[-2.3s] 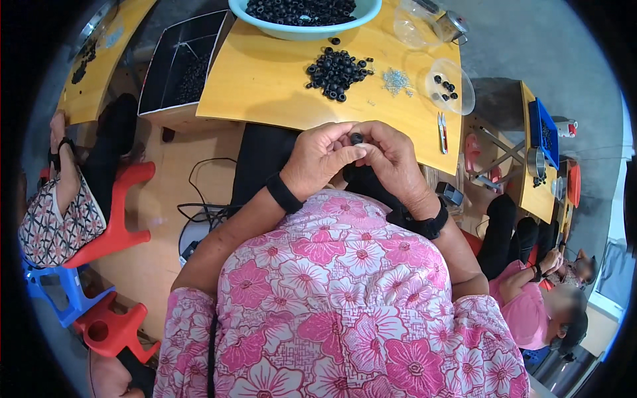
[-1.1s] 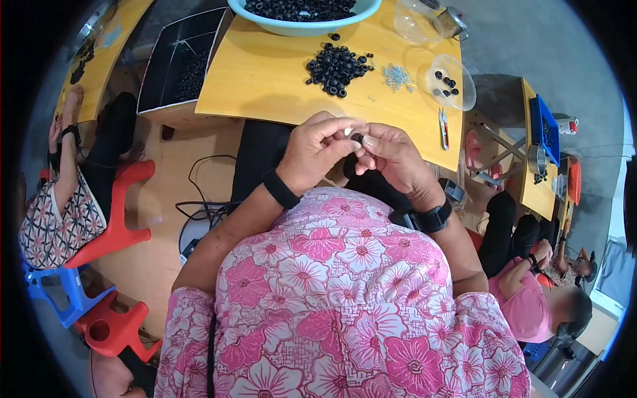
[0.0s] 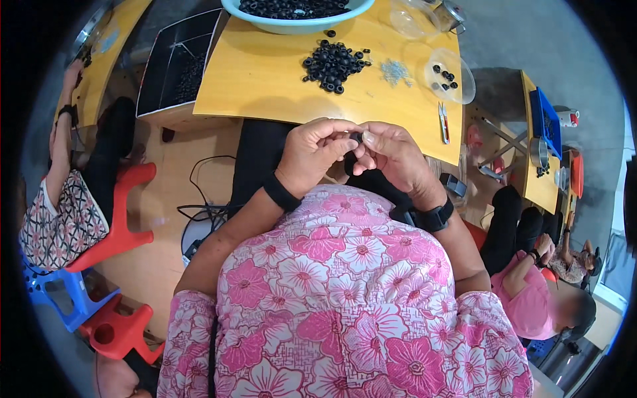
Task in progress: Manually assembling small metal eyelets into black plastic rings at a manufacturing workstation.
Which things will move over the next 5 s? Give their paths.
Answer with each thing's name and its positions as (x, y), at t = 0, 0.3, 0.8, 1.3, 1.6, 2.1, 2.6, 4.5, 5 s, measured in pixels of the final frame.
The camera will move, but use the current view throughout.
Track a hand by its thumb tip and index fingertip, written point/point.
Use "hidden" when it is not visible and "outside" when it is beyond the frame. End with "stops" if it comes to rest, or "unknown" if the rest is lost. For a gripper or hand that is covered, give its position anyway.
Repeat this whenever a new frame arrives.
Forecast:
left hand: (352, 145)/(358, 130) (353, 145)/(354, 133) (352, 148)/(353, 143) (352, 151)/(356, 146) (354, 152)/(355, 145) (352, 152)/(355, 142) (352, 148)/(353, 143) (355, 154)/(360, 127) (348, 151)/(352, 139)

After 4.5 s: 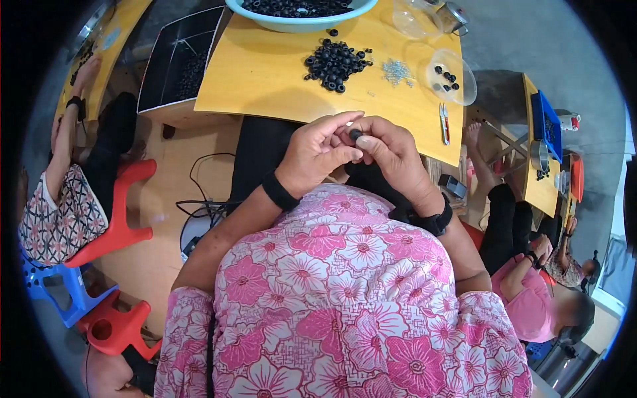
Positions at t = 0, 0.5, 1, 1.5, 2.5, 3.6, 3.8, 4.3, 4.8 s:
left hand: (355, 152)/(361, 124) (349, 148)/(353, 136) (347, 150)/(353, 141) (350, 149)/(355, 140) (348, 149)/(354, 138) (359, 154)/(361, 123) (360, 151)/(362, 123) (361, 150)/(363, 122) (347, 140)/(356, 122)
right hand: (361, 141)/(353, 132) (367, 134)/(359, 151) (365, 138)/(359, 153) (367, 136)/(362, 135) (363, 137)/(352, 143) (361, 148)/(357, 133) (361, 148)/(359, 132) (361, 146)/(358, 129) (363, 138)/(356, 134)

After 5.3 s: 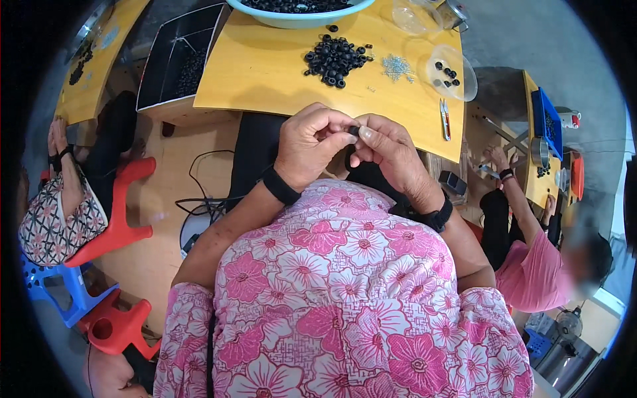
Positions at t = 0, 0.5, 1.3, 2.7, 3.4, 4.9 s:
left hand: (345, 137)/(351, 123) (360, 147)/(360, 116) (361, 151)/(362, 119) (362, 148)/(361, 121) (350, 141)/(353, 130) (352, 140)/(352, 138)
right hand: (363, 129)/(351, 133) (361, 139)/(356, 127) (362, 144)/(357, 124) (361, 143)/(357, 128) (368, 126)/(358, 140) (365, 130)/(355, 128)

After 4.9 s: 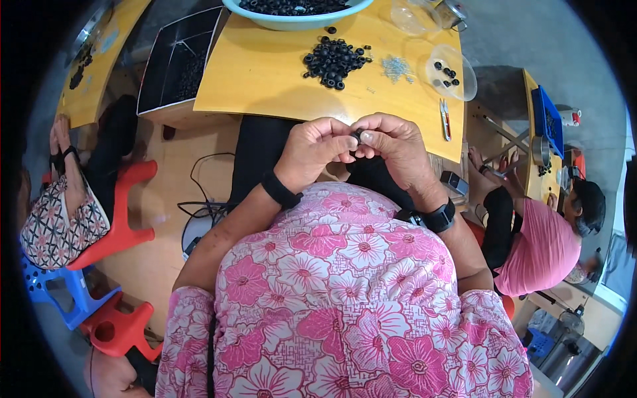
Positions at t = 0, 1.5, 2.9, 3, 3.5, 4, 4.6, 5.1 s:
black plastic ring: (357, 136) (359, 137) (356, 139) (355, 140) (353, 142) (355, 135) (358, 135) (364, 123)
left hand: (352, 141)/(352, 139) (353, 145)/(354, 137) (355, 146)/(354, 138) (355, 147)/(355, 139) (348, 149)/(351, 137) (362, 151)/(365, 127) (364, 150)/(364, 125) (356, 141)/(359, 113)
right hand: (365, 131)/(355, 130) (368, 133)/(362, 126) (366, 134)/(357, 132) (367, 131)/(357, 130) (362, 138)/(351, 146) (360, 142)/(353, 136) (364, 143)/(356, 129) (366, 134)/(361, 121)

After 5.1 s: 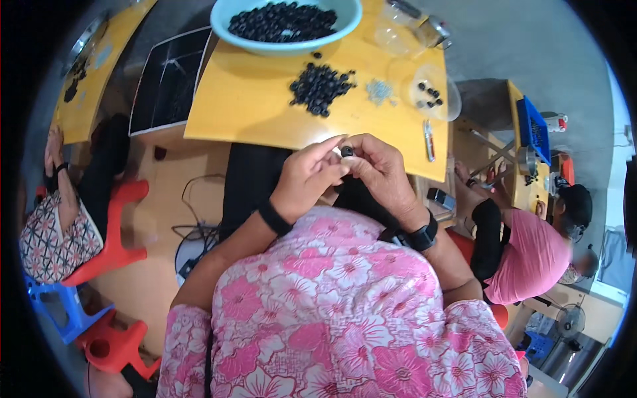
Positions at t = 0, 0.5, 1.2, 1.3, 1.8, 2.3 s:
black plastic ring: (347, 151) (435, 94) (421, 86) stops
black plastic ring: (324, 113) (324, 113) (324, 112) (324, 113) (327, 124) (330, 144)
left hand: (340, 168)/(343, 140) (325, 169)/(334, 148) (325, 156)/(330, 142) (324, 156)/(330, 142) (319, 147)/(320, 137) (323, 151)/(327, 146)
right hand: (349, 161)/(344, 148) (431, 98)/(436, 96) (326, 121)/(335, 113) (325, 123)/(335, 116) (336, 132)/(331, 124) (336, 150)/(329, 142)

